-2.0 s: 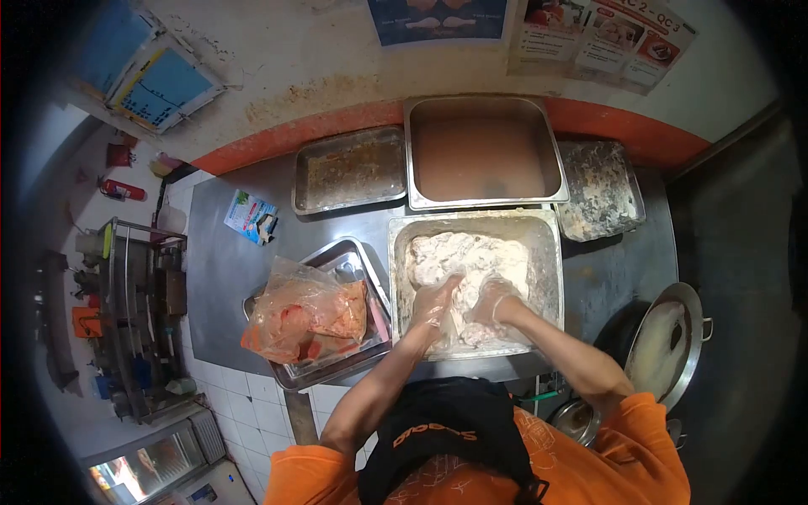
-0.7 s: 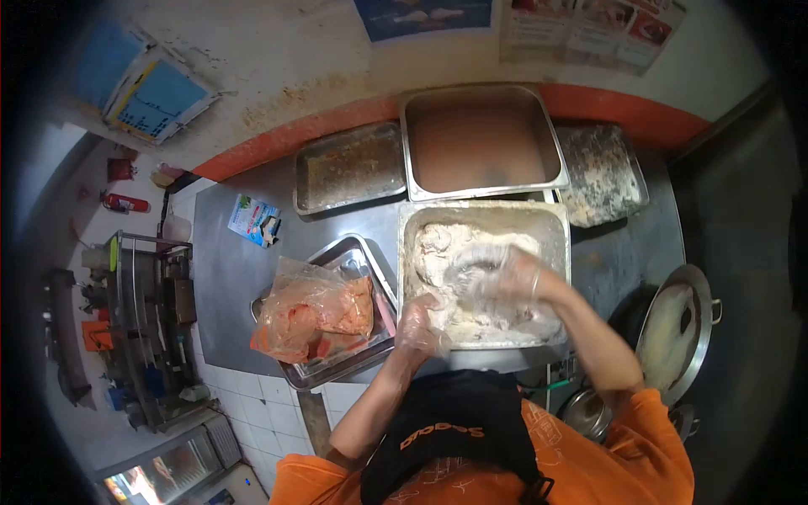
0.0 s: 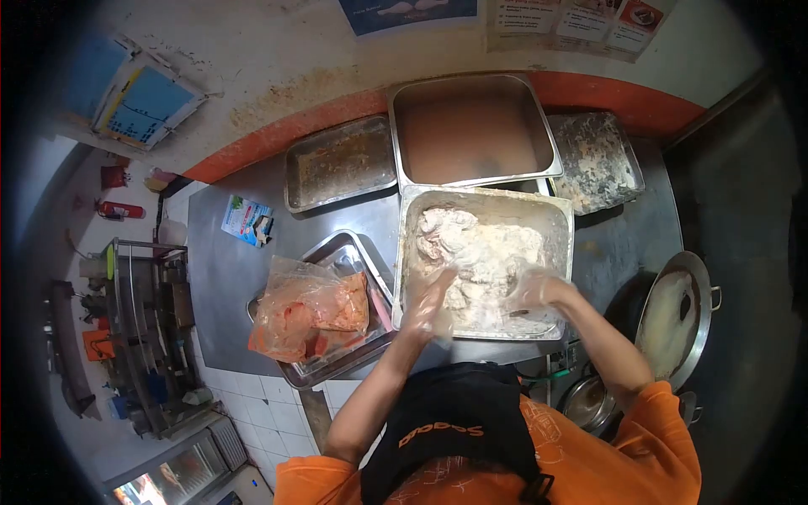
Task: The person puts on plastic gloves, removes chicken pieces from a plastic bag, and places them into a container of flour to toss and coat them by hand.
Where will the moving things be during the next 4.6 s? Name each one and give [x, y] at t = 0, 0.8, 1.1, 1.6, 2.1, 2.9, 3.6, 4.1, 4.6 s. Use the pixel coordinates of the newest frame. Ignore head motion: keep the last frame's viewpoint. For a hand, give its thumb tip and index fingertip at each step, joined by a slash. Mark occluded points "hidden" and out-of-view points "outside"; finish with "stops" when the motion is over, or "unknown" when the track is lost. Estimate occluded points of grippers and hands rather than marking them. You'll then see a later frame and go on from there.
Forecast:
flour-coated chicken pieces: [475, 271] [475, 273] [473, 265] [478, 263] [477, 267] [469, 262] [470, 256] [463, 257] [463, 261]
left hand: [448, 279]/[442, 265] [447, 234]/[437, 238] [440, 260]/[432, 259] [451, 258]/[453, 234] [464, 279]/[469, 251] [461, 269]/[451, 232] [463, 295]/[464, 244] [460, 290]/[449, 266] [436, 269]/[421, 241]
right hand: [502, 306]/[513, 275] [456, 252]/[458, 250] [484, 280]/[498, 267] [510, 280]/[516, 267] [521, 280]/[520, 265] [502, 270]/[511, 242] [477, 274]/[482, 261] [479, 253]/[472, 230] [489, 261]/[490, 245]

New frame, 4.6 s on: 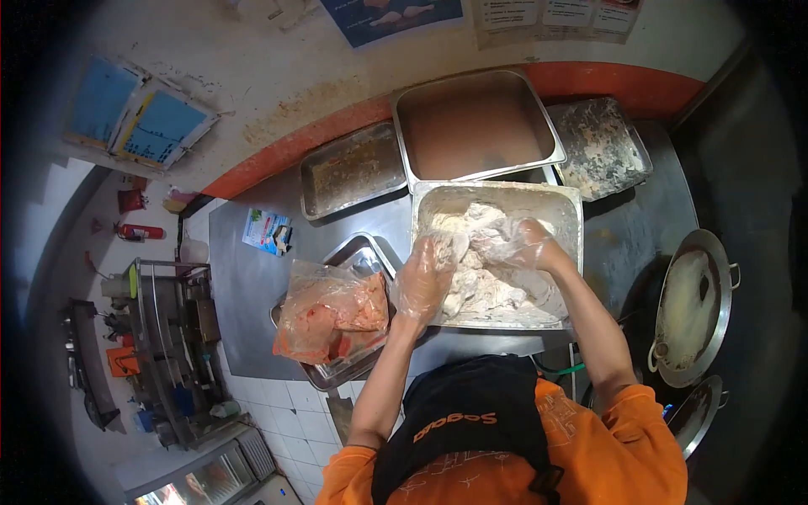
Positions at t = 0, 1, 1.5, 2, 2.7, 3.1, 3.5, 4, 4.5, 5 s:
flour-coated chicken pieces: [475, 252] [490, 248] [477, 246] [451, 239] [456, 227] [453, 233] [452, 210] [451, 118] [467, 149] [461, 141]
flour-coated chicken pieces: hidden hidden hidden [524, 222] [518, 226] [515, 229] [515, 243] [517, 129] [502, 128] [501, 110]
left hand: [448, 261]/[432, 236] [478, 273]/[479, 240] [470, 273]/[470, 240] [443, 264]/[440, 230] [432, 255]/[441, 210] [441, 249]/[447, 213] [433, 225]/[446, 186] [446, 121]/[457, 100] [464, 153]/[466, 137] [461, 136]/[461, 126]
right hand: [501, 251]/[502, 236] [520, 248]/[521, 217] [470, 294]/[484, 231] [509, 252]/[510, 217] [481, 253]/[481, 241] [508, 237]/[510, 225] [520, 260]/[519, 245] [518, 124]/[518, 117] [503, 134]/[495, 126] [503, 112]/[493, 99]

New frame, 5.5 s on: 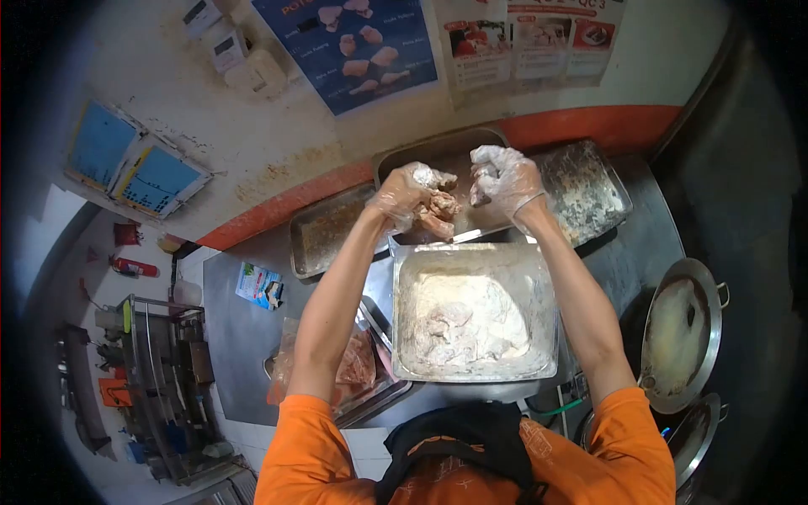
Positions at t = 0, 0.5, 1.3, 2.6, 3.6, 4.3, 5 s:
flour-coated chicken pieces: [434, 199] [466, 290] [460, 286] [460, 286] [458, 302] [422, 302] [441, 302]
flour-coated chicken pieces: [485, 177] [524, 275] [513, 278] [513, 278] hidden hidden hidden
left hand: [432, 200]/[439, 181] [453, 279]/[475, 257] [444, 316]/[461, 304] [450, 341]/[459, 323] [461, 306]/[456, 287] [424, 311]/[416, 276] [438, 310]/[442, 291]
right hand: [487, 179]/[480, 164] [521, 273]/[518, 259] [505, 324]/[501, 302] [506, 322]/[507, 306] [469, 323]/[466, 292] [495, 320]/[502, 291] [479, 315]/[484, 293]

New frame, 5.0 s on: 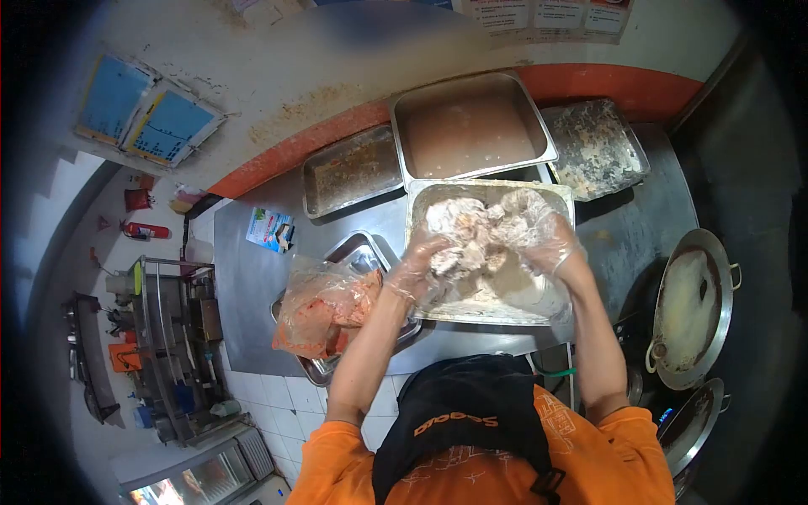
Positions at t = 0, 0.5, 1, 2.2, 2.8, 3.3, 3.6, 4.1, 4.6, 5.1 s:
flour-coated chicken pieces: [454, 235] [443, 118] [454, 151] [463, 161] [482, 229] [482, 229] [482, 229] [474, 223] [441, 207] [443, 121]
flour-coated chicken pieces: hidden hidden hidden hidden hidden hidden [517, 283] [502, 287] [530, 240] [491, 117]
left hand: [452, 239]/[456, 223] [453, 130]/[442, 99] [450, 159]/[460, 139] [461, 184]/[472, 128] [443, 252]/[441, 245] [452, 276]/[444, 267] [457, 236]/[450, 231] [468, 228]/[452, 221] [444, 215]/[448, 194] [445, 120]/[450, 114]
right hand: [494, 243]/[500, 221] [483, 285]/[470, 279] [453, 284]/[440, 266] [513, 285]/[514, 247] [517, 271]/[521, 267] [521, 272]/[524, 260] [527, 271]/[531, 257] [508, 290]/[511, 267] [536, 245]/[533, 223] [484, 109]/[489, 111]

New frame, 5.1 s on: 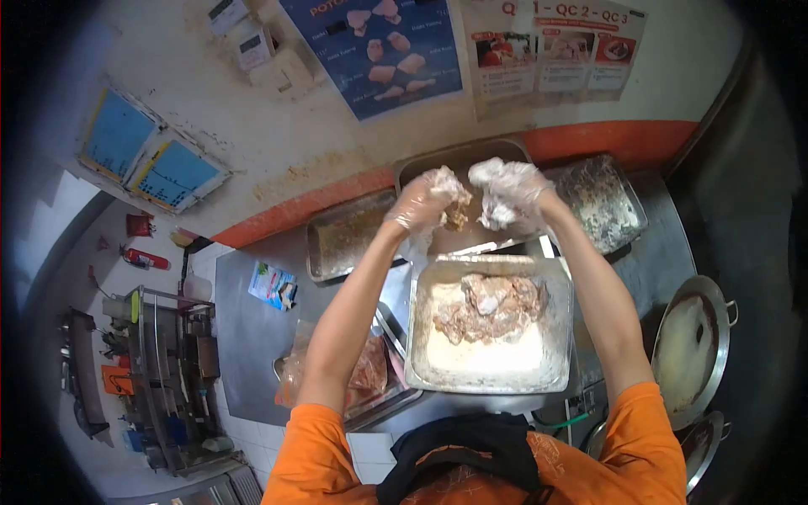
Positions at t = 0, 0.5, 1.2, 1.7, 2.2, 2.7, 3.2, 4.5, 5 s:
flour-coated chicken pieces: [448, 196] [448, 222] [448, 200] [476, 249] [493, 322] [494, 323] [500, 313] [474, 330] [475, 333]
flour-coated chicken pieces: [495, 192] [499, 211] [484, 192] [511, 283] hidden hidden hidden hidden hidden
left hand: [451, 197]/[455, 190] [451, 231]/[450, 221] [453, 191]/[446, 180] [476, 258]/[472, 231] [458, 313]/[453, 282] [449, 324]/[439, 299] [482, 289]/[471, 265] [419, 365]/[411, 335] [353, 462]/[354, 430]
right hand: [489, 186]/[493, 187] [490, 218]/[493, 214] [486, 195]/[494, 186] [529, 283]/[530, 268] [513, 326]/[523, 324] [511, 328]/[527, 317] [505, 228]/[513, 223] [500, 304]/[496, 276] [573, 330]/[532, 313]

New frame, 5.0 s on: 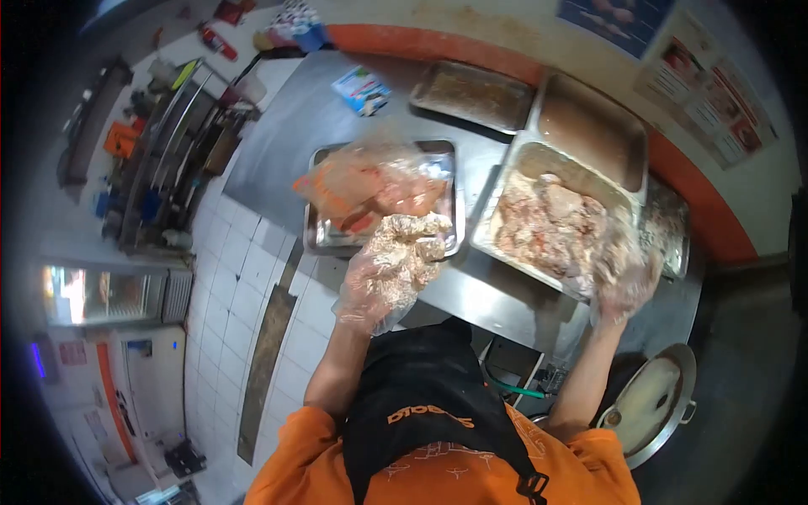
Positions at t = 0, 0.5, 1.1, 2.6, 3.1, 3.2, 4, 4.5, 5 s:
plastic bag of flour: hidden hidden hidden [550, 193] [556, 199] [556, 193] [332, 323] [316, 249] [345, 201]
left hand: [383, 257]/[406, 222] [217, 339]/[222, 327] [271, 340]/[272, 335] [351, 322]/[350, 321] [338, 315]/[342, 314] [326, 315]/[332, 314] [246, 337]/[249, 318] [293, 242]/[289, 222] [329, 168]/[340, 156]
right hand: [653, 254]/[625, 223] [323, 334]/[330, 321] [417, 239]/[416, 233] [576, 213]/[584, 207] [559, 208]/[567, 199] [556, 214]/[563, 203] [345, 324]/[351, 317] [327, 264]/[343, 248] [405, 186]/[412, 169]

